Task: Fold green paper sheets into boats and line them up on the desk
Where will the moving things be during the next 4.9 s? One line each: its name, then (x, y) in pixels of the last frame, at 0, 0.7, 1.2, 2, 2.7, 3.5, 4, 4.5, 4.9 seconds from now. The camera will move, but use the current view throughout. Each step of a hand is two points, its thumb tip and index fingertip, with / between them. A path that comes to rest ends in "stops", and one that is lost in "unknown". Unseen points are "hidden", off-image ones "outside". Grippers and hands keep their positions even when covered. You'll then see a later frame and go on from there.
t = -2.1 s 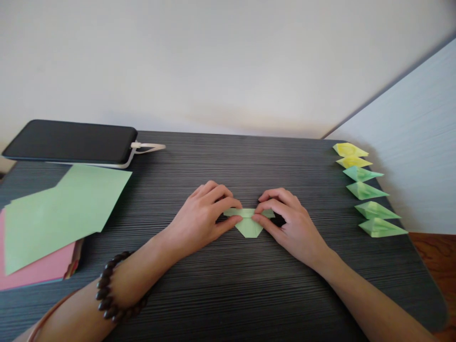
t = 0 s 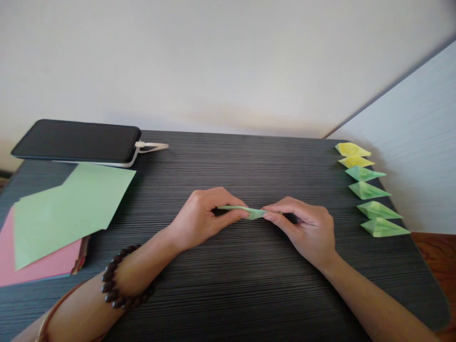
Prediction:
folded green paper boat: (253, 213) (252, 210) (249, 198) stops
left hand: (245, 214)/(248, 212) (245, 210)/(250, 205) (232, 207)/(241, 205) (236, 203)/(235, 204) (233, 203)/(229, 204) (234, 204)/(228, 206) (231, 201)/(231, 203) (224, 204)/(253, 211) (221, 205)/(253, 211)
right hand: (266, 213)/(263, 211) (269, 213)/(265, 212) (270, 210)/(264, 208) (265, 208)/(262, 208) (264, 204)/(267, 208) stops

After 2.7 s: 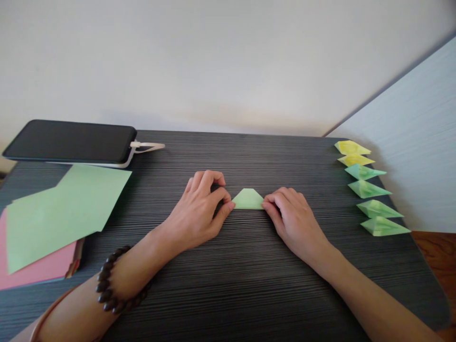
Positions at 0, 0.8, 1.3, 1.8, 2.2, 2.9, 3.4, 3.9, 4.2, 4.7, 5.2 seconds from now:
left hand: (231, 203)/(228, 204) (232, 204)/(226, 206) (229, 201)/(229, 203) (222, 204)/(252, 211) (219, 205)/(252, 211) (234, 213)/(253, 215) stops
right hand: (263, 204)/(265, 208) (264, 203)/(267, 205) (266, 203)/(267, 203) (265, 203)/(266, 203) (266, 203)/(266, 203) (261, 205)/(261, 198) (275, 196)/(264, 192) (265, 200)/(261, 190) (273, 197)/(262, 191) (267, 201)/(262, 190) (264, 201)/(262, 191)

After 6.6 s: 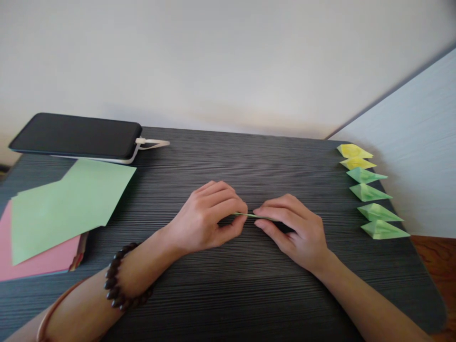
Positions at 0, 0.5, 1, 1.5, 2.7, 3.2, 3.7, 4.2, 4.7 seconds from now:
folded green paper boat: (250, 216) (251, 218) (256, 214) (254, 222) (256, 227) (264, 212) (262, 214) (261, 215) (266, 220)
left hand: (242, 216)/(246, 218) (241, 216)/(245, 218) (231, 204)/(238, 205) (238, 213)/(242, 211) (251, 222)/(248, 222) (247, 213)/(247, 201) (243, 210)/(246, 208) (246, 211)/(245, 207) (243, 208)/(243, 211)
right hand: (259, 222)/(256, 213) (265, 221)/(259, 219) (276, 213)/(271, 213) (268, 217)/(264, 219) (269, 219)/(271, 200) (275, 216)/(270, 210) (266, 223)/(263, 216) (274, 222)/(267, 215) (269, 224)/(264, 218)

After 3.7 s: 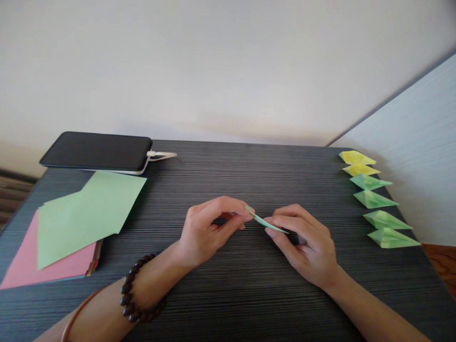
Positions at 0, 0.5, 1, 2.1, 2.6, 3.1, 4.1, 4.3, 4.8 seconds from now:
folded green paper boat: (264, 222) (264, 223) (269, 228) (268, 225) (269, 226) (272, 227) (280, 230) (281, 230) (269, 211)
left hand: (247, 218)/(249, 216) (249, 219)/(248, 215) (247, 216)/(246, 219) (249, 219)/(251, 223) (250, 222)/(248, 210) (247, 222)/(253, 224) (253, 224)/(255, 228) (253, 226)/(256, 229) (243, 210)/(244, 217)
right hand: (269, 231)/(266, 224) (277, 230)/(269, 224) (273, 231)/(267, 226) (275, 234)/(268, 229) (274, 231)/(271, 226) (273, 226)/(273, 222) (267, 231)/(268, 223) (267, 231)/(269, 222) (269, 220)/(273, 207)

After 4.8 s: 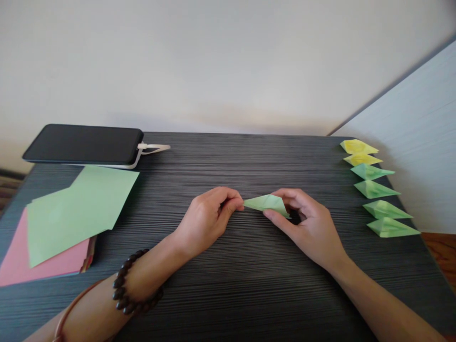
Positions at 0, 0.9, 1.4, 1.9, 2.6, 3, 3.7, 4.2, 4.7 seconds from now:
folded green paper boat: (266, 203) (252, 213) (251, 223) (245, 226) (245, 220) (245, 218) (242, 228) (240, 224) (237, 224)
left hand: (240, 203)/(241, 210) (252, 230)/(251, 213) (246, 233)/(265, 213) (249, 230)/(262, 218) (251, 226)/(261, 218) (247, 225)/(259, 217) (253, 229)/(263, 229) (254, 228)/(260, 226) (256, 226)/(259, 222)
right hand: (267, 213)/(271, 199) (272, 217)/(282, 204) (273, 216)/(271, 210) (273, 218)/(269, 222) (270, 219)/(275, 212) (271, 219)/(271, 219) (269, 226)/(270, 226) (265, 227)/(263, 227) (265, 226)/(263, 226)

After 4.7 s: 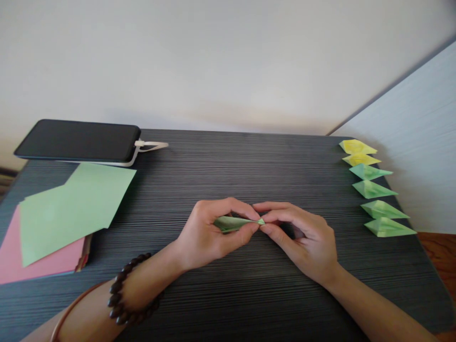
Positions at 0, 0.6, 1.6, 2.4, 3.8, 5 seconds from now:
folded green paper boat: (235, 223) (232, 217) (233, 220) (246, 221) (257, 192) (244, 232)
left hand: (254, 225)/(257, 221) (255, 218)/(253, 220) (258, 221)/(256, 226) (254, 224)/(257, 215) (237, 187)/(231, 188) (255, 243)/(263, 216)
right hand: (263, 226)/(261, 225) (263, 227)/(265, 223) (263, 224)/(261, 222) (272, 221)/(268, 221) (285, 192)/(283, 199) (273, 216)/(271, 213)

